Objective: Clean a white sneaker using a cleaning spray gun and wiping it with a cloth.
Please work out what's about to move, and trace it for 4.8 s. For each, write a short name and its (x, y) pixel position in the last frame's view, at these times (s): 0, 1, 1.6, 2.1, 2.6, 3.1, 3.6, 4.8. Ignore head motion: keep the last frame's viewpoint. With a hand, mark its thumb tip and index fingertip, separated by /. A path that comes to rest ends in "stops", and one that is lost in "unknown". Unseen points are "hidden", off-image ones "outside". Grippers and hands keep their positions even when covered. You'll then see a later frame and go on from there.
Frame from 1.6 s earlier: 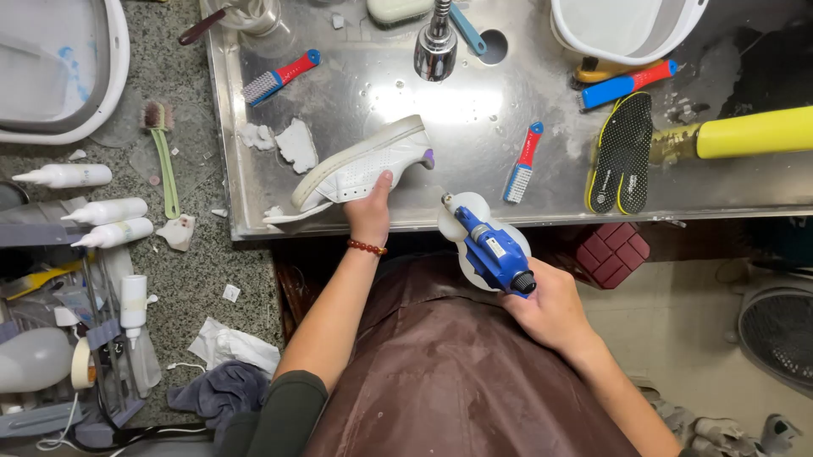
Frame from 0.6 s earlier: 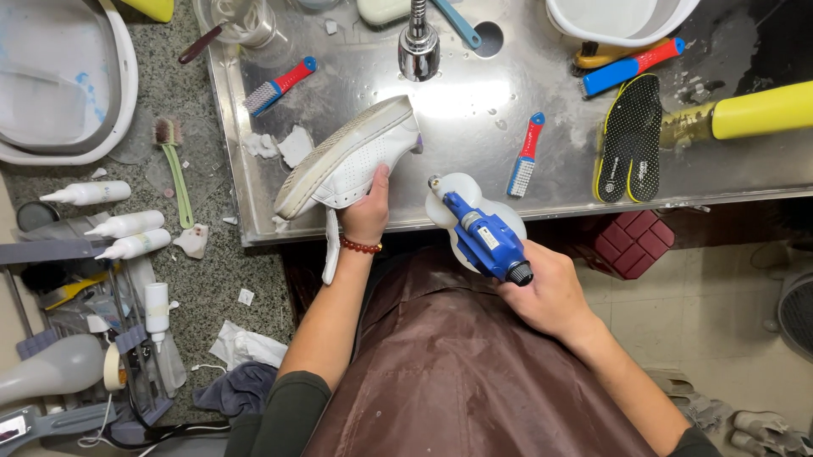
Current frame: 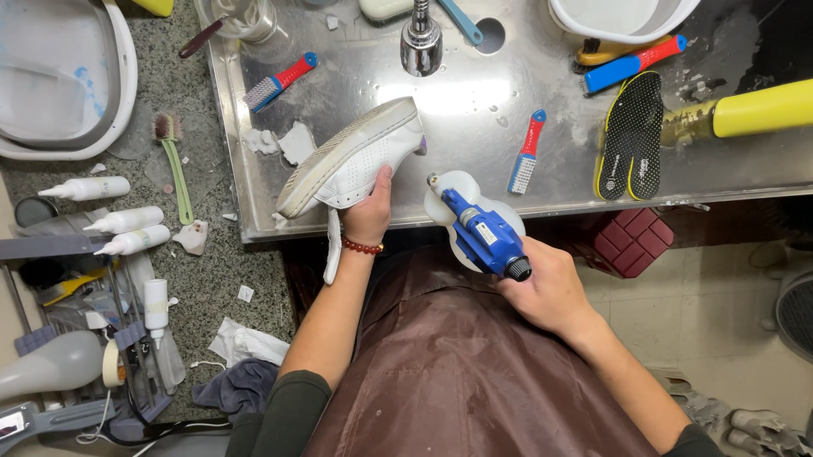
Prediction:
blue spray gun with white bottle: (484, 235) (488, 232) (488, 231) (493, 229) (496, 228) (497, 231) (503, 240) (487, 236)
left hand: (388, 170)/(381, 157) (391, 172)/(385, 161) (391, 175)/(385, 162) (389, 173)/(383, 160) (391, 174)/(384, 160) (379, 167)/(367, 155) (380, 153)/(370, 144) (389, 153)/(375, 143)
right hand: (499, 280)/(499, 250) (505, 277)/(503, 255) (504, 277)/(502, 253) (511, 276)/(508, 255) (510, 272)/(508, 249) (510, 276)/(505, 249) (511, 281)/(512, 261) (502, 280)/(502, 259)

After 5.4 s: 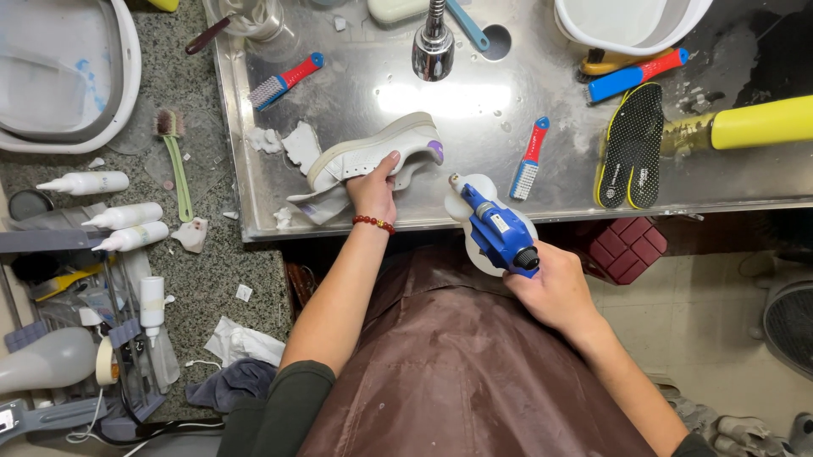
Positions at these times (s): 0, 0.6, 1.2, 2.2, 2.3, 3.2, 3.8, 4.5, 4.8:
white sneaker with purple heel tab: (367, 155) (367, 155) (367, 155) (376, 148) (367, 146) (414, 146) (417, 142) hidden hidden
blue spray gun with white bottle: (497, 231) (497, 230) (507, 233) (522, 244) (523, 243) (504, 239) (507, 247) (507, 217) (528, 209)
left hand: (396, 155)/(379, 145) (396, 156)/(380, 145) (393, 159)/(380, 148) (386, 172)/(382, 154) (387, 183)/(374, 163) (428, 176)/(424, 172) (425, 175)/(421, 171) unknown
right hand: (510, 275)/(511, 254) (511, 274)/(512, 253) (518, 275)/(516, 250) (531, 290)/(535, 271) (531, 290)/(536, 272) (514, 284)/(516, 262) (516, 298)/(518, 276) (503, 270)/(523, 239) (511, 256)/(541, 227)

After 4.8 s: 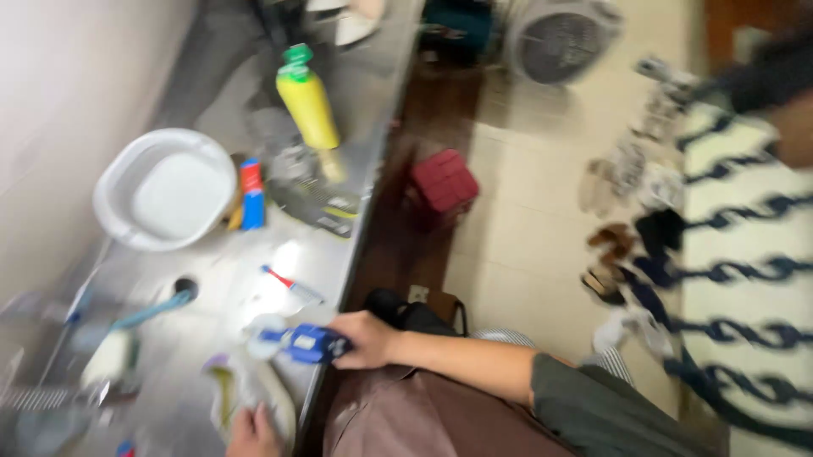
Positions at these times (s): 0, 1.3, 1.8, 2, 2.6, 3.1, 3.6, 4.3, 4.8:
white sneaker with purple heel tab: hidden (251, 407) (252, 410) (251, 411) (225, 420) stops
blue spray gun with white bottle: (302, 343) (329, 365) (332, 365) (331, 367) (323, 357) (316, 368) (310, 366) (315, 355) (312, 358)
right hand: (338, 365)/(322, 335) (366, 376)/(351, 364) (366, 376)/(353, 364) (367, 377)/(353, 365) (360, 370)/(345, 360) (354, 378)/(337, 367) (349, 377)/(333, 367) (351, 368)/(339, 356) (350, 368)/(333, 357)

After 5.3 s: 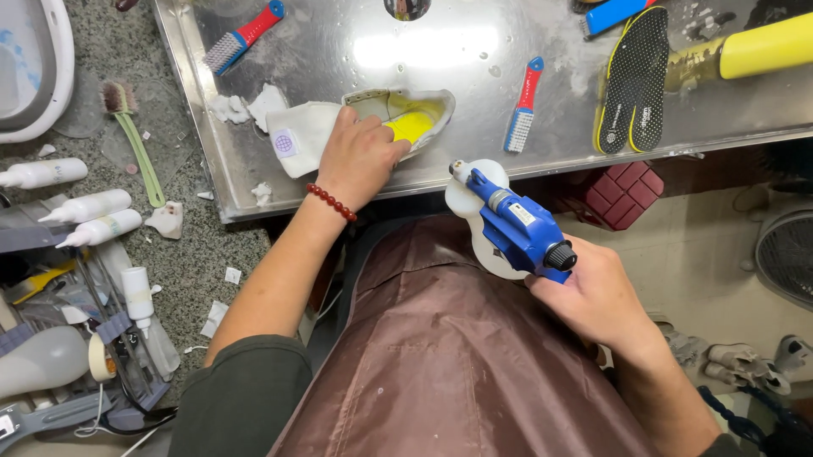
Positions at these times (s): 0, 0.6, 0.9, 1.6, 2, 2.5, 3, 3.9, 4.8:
white sneaker with purple heel tab: (379, 127) (379, 127) (381, 127) (378, 116) (341, 62) (346, 70) stops
blue spray gun with white bottle: (514, 225) (518, 224) (524, 224) (528, 221) (544, 220) (500, 216) (497, 215) (496, 205) (498, 202)
left hand: (391, 149)/(395, 157) (389, 149)/(395, 156) (390, 151)/(398, 155) (385, 134)/(393, 139) (364, 90)/(373, 89) (369, 103)/(371, 93) (368, 102)/(369, 93) (368, 102)/(370, 93) (386, 105)/(378, 94)
right hand: (535, 281)/(528, 249) (537, 281)/(537, 256) (542, 280)/(545, 257) (547, 282)/(544, 251) (541, 277)/(543, 250) (515, 268)/(520, 244) (520, 270)/(521, 243) (514, 260)/(517, 232) (512, 258)/(515, 229)

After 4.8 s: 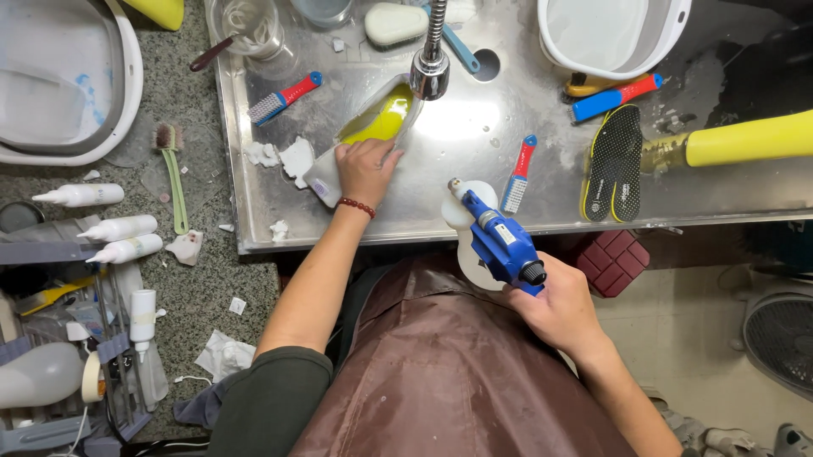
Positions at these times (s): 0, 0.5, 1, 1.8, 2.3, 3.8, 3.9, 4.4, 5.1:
blue spray gun with white bottle: (498, 241) (504, 247) (490, 228) (482, 225) (476, 223) (458, 195) (457, 194) (457, 191) (458, 187)
left hand: (401, 156)/(394, 146) (404, 168)/(403, 164) (402, 169)/(403, 170) stops
right hand: (509, 291)/(512, 265) (514, 294)/(516, 276) (501, 275)/(506, 259) (500, 271)/(497, 250) (494, 265)/(492, 243) (479, 235)/(479, 222) (478, 234)/(478, 221) (479, 232)/(483, 214) (479, 230)/(484, 209)

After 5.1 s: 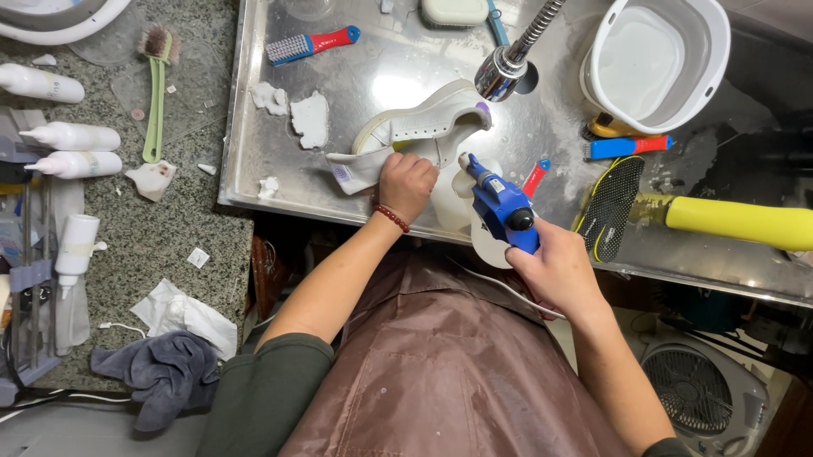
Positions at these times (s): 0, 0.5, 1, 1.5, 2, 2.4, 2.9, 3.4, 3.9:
white sneaker with purple heel tab: (412, 135) (403, 131) (457, 185) (445, 177) stops
blue spray gun with white bottle: (500, 206) (536, 265) (535, 269) (527, 261) (528, 267) (520, 273) (511, 273) (514, 268) (521, 265)
left hand: (432, 174)/(434, 175) (435, 165)/(435, 154) (451, 178)/(447, 171) (447, 163)/(441, 165) (441, 161)/(431, 164) (439, 165)/(434, 165) stops
right hand: (514, 253)/(519, 232) (530, 310)/(536, 295) (527, 314)/(532, 298) (528, 306)/(532, 290) (530, 312)/(535, 294) (522, 319)/(526, 299) (515, 320)/(519, 298) (517, 316)/(522, 295) (522, 313)/(526, 291)

